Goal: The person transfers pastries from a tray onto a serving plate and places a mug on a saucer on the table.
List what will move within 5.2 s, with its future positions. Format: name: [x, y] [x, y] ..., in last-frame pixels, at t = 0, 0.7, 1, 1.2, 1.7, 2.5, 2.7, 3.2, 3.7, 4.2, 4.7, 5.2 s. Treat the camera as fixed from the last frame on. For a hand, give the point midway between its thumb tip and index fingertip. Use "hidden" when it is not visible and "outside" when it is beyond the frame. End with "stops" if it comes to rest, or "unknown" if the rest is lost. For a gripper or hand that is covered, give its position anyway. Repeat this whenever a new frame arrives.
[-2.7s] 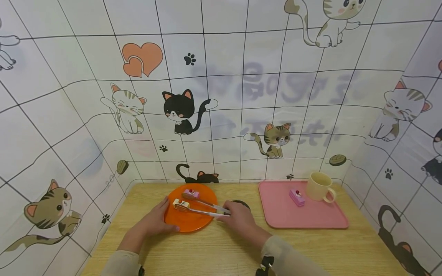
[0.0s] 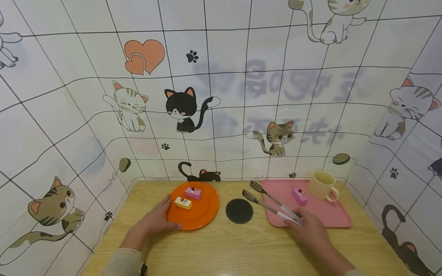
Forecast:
metal serving tongs: [275, 205] [294, 204] [300, 203] [304, 201] [313, 203] [319, 208] stops
right hand: [289, 219] [309, 218] [316, 218] [322, 217] [331, 219] [339, 224] stops

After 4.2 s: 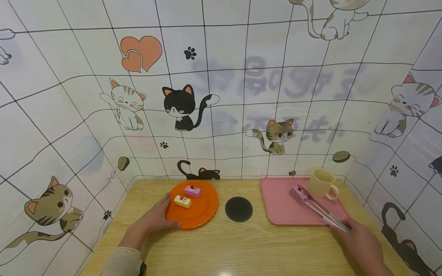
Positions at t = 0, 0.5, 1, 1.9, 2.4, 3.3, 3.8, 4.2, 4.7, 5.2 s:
metal serving tongs: [321, 209] [321, 210] [319, 208] [308, 206] [299, 205] [287, 205] [278, 204] [271, 204] [264, 204] [256, 205]
pink pastry with cherry: [300, 192] [300, 193] [299, 190] [288, 190] [279, 190] [265, 191] [255, 192] [248, 193] [241, 194] [233, 196]
right hand: [340, 228] [340, 227] [339, 225] [327, 222] [318, 221] [306, 217] [297, 216] [290, 215] [283, 216] [274, 215]

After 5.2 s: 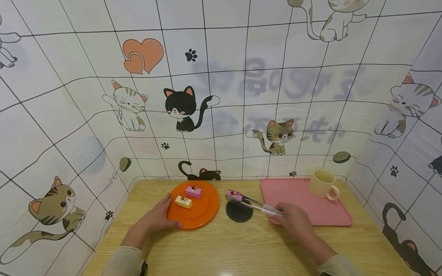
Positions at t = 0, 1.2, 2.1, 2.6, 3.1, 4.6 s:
metal serving tongs: [256, 205] [241, 206] [229, 206] [225, 206] [223, 207] [222, 207]
pink pastry with cherry: [234, 196] [220, 198] [209, 199] [205, 200] [202, 202] [201, 202]
right hand: [275, 215] [260, 215] [248, 214] [243, 215] stops

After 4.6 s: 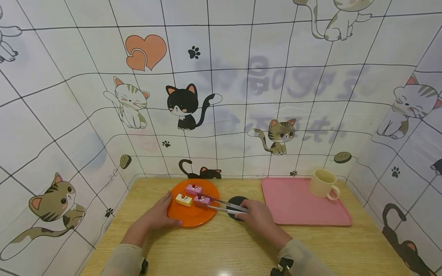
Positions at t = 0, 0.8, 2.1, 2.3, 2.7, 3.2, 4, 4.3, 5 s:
metal serving tongs: [222, 206] [227, 205] [248, 213] [253, 215] [263, 220] [276, 226] [292, 232] [298, 232] [306, 234]
right hand: [241, 214] [244, 214] [267, 220] [273, 223] [281, 228] [294, 231] [311, 237] [317, 237] [326, 238]

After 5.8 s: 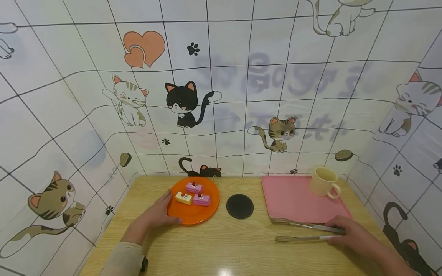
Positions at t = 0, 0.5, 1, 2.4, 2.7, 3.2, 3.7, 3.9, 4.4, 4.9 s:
right hand: [329, 235] [329, 235] [327, 233] [342, 189] [340, 189] [337, 189] [337, 189] [338, 189] [337, 188] [332, 187]

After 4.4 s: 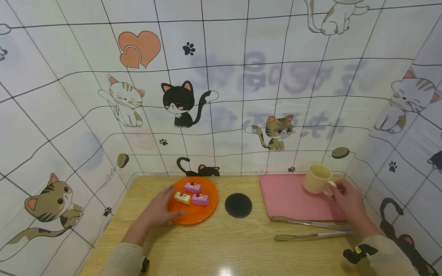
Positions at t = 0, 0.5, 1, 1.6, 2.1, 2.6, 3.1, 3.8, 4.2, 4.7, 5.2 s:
pale yellow mug: [316, 179] [312, 179] [302, 180] [294, 180] [288, 182] [283, 183] [279, 184] [275, 186] [272, 187] [263, 188] [251, 191]
left hand: [183, 200] [190, 199] [201, 198] [215, 200] [225, 202] [233, 204] [238, 205] stops
right hand: [334, 185] [329, 184] [320, 185] [311, 185] [306, 186] [300, 187] [296, 188] [292, 190] [289, 192] [280, 192] [268, 195]

